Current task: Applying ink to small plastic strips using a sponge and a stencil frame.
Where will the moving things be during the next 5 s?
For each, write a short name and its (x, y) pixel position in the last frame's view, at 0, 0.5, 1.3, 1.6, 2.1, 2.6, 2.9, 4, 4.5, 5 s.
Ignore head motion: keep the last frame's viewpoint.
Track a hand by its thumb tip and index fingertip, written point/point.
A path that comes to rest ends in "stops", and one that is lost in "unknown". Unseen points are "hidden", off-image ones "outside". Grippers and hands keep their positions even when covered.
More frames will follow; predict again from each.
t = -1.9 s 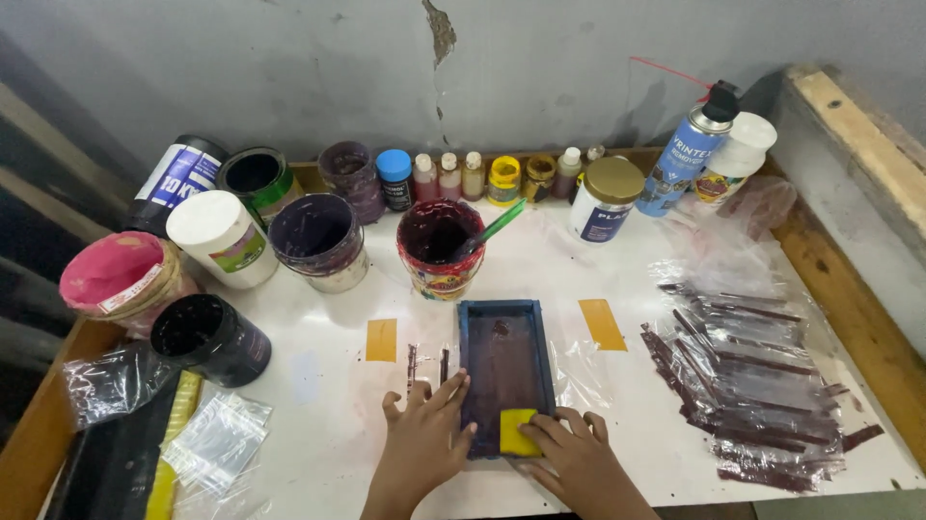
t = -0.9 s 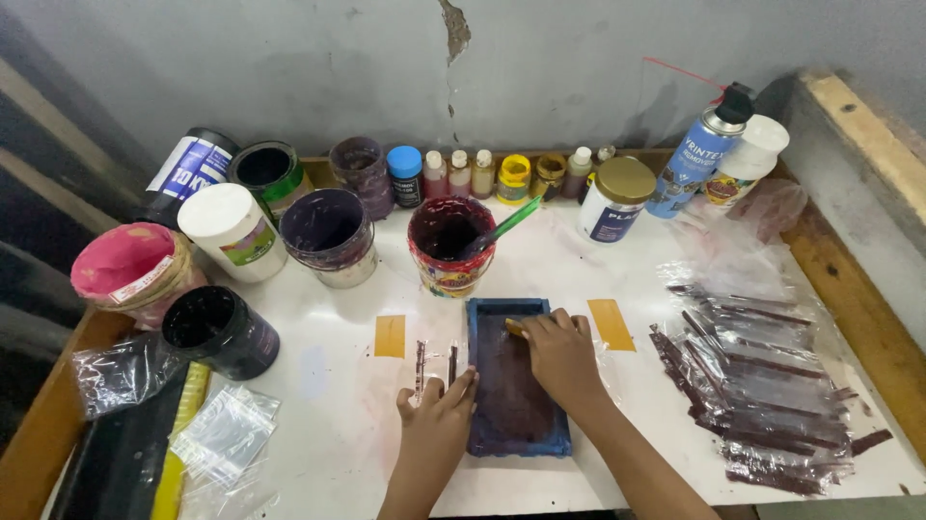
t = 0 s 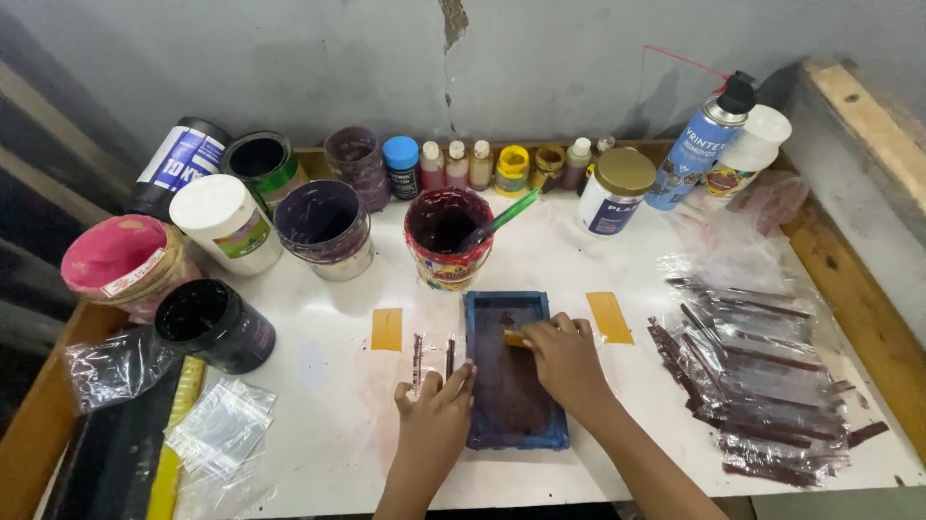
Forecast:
yellow sponge squeegee: (518, 339) (520, 385) (508, 326) (521, 333) (515, 356) (517, 363) (512, 324) (520, 406) (514, 341) (503, 331)
left hand: (464, 403)/(472, 374) (462, 404)/(470, 371) (465, 405)/(472, 374) (466, 405)/(473, 374) (464, 399)/(471, 375) (472, 386)/(474, 379) (473, 384)/(475, 378) (474, 388)/(475, 378) (472, 384)/(476, 377) (471, 376)/(475, 382)
right hand: (534, 341)/(521, 333) (546, 392)/(523, 383) (521, 331)/(511, 324) (534, 330)/(529, 317) (537, 363)/(519, 353) (527, 367)/(518, 361) (520, 331)/(511, 323) (544, 410)/(523, 406) (530, 341)/(519, 338) (523, 338)/(502, 330)

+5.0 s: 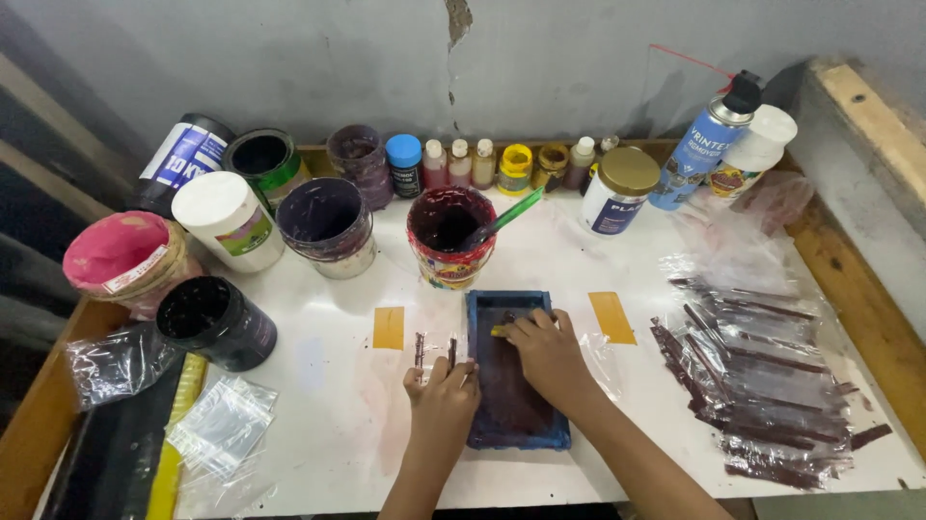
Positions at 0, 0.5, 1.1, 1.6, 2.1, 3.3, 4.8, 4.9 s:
yellow sponge squeegee: (505, 331) (515, 347) (516, 365) (518, 402) (513, 327) (517, 387) (517, 346) (515, 353)
right hand: (526, 338)/(504, 330) (529, 353)/(521, 348) (535, 365)/(524, 360) (543, 402)/(528, 402) (524, 333)/(515, 324) (529, 390)/(517, 379) (532, 350)/(524, 338) (538, 356)/(520, 350)

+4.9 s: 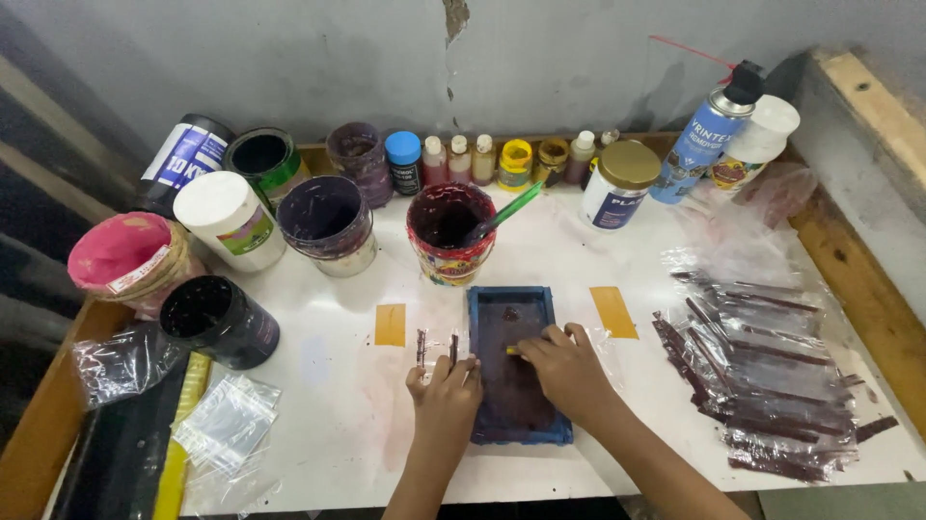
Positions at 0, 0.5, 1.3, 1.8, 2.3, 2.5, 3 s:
yellow sponge squeegee: (517, 350) (521, 367) (526, 354) (534, 416) stops
blue stencil screen frame: (517, 364) (517, 364) (517, 364) (517, 364) (517, 364) (516, 365) (465, 368)
left hand: (472, 382)/(478, 372) (472, 384)/(478, 372) (470, 381)/(478, 370) (484, 391)/(477, 364) (486, 403)/(471, 392) (482, 404)/(469, 390) (419, 425)/(407, 409)
right hand: (539, 353)/(521, 346) (541, 371)/(524, 362) (540, 368)/(521, 355) (537, 442)/(535, 417) (592, 399)/(579, 367) stops

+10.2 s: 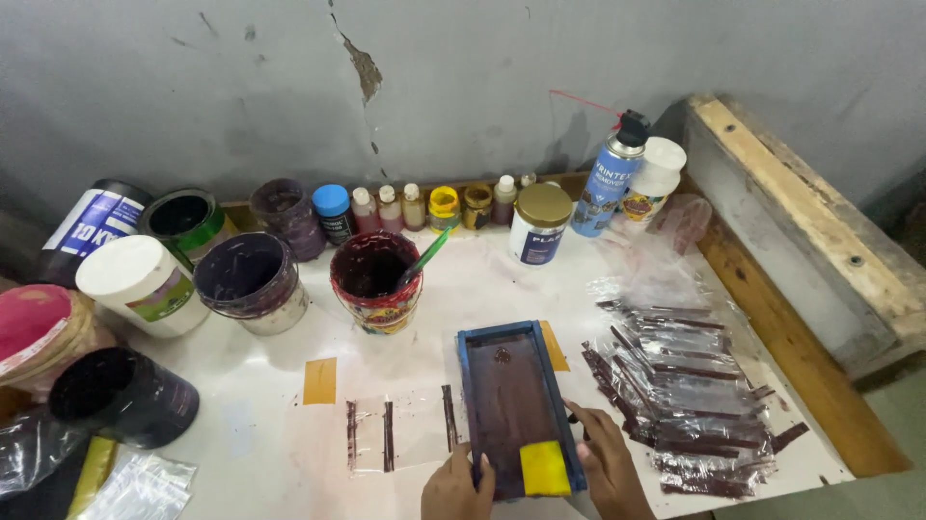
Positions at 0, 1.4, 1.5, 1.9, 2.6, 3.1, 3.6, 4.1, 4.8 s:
yellow sponge squeegee: (544, 468) (544, 468) (544, 468) (544, 468) (544, 468) (544, 468) (528, 445) (505, 361) (525, 378)
left hand: (487, 456)/(472, 450) (489, 463)/(469, 453) (491, 461)/(468, 453) (490, 452)/(470, 444) (486, 456)/(471, 404) (509, 490)/(472, 401) (506, 493)/(463, 398) stops
right hand: (580, 438)/(568, 401) (559, 448)/(560, 408) (559, 448)/(561, 403) (563, 450)/(561, 408) (562, 453)/(557, 411) (550, 463)/(553, 414) (536, 454)/(532, 442) (515, 367)/(504, 357) (532, 368)/(531, 356)

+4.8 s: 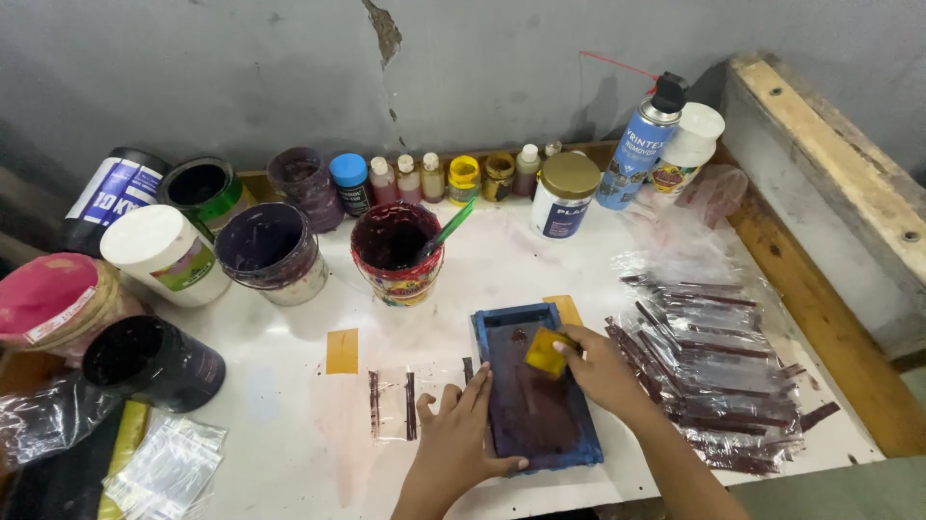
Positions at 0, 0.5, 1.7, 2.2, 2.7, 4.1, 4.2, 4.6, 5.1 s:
yellow sponge squeegee: (548, 352) (532, 354) (534, 368) (535, 351) (547, 412) (545, 414) (546, 409) (532, 340) (531, 346)
left hand: (528, 466)/(487, 373) (493, 417)/(489, 379) stops
right hand: (557, 343)/(555, 331) (546, 358)/(535, 352) (554, 373)/(537, 364) (547, 362)/(538, 356) (567, 411)/(550, 412) (567, 415)/(540, 409) (567, 403)/(539, 399) (553, 347)/(534, 333) (544, 347)/(531, 335)

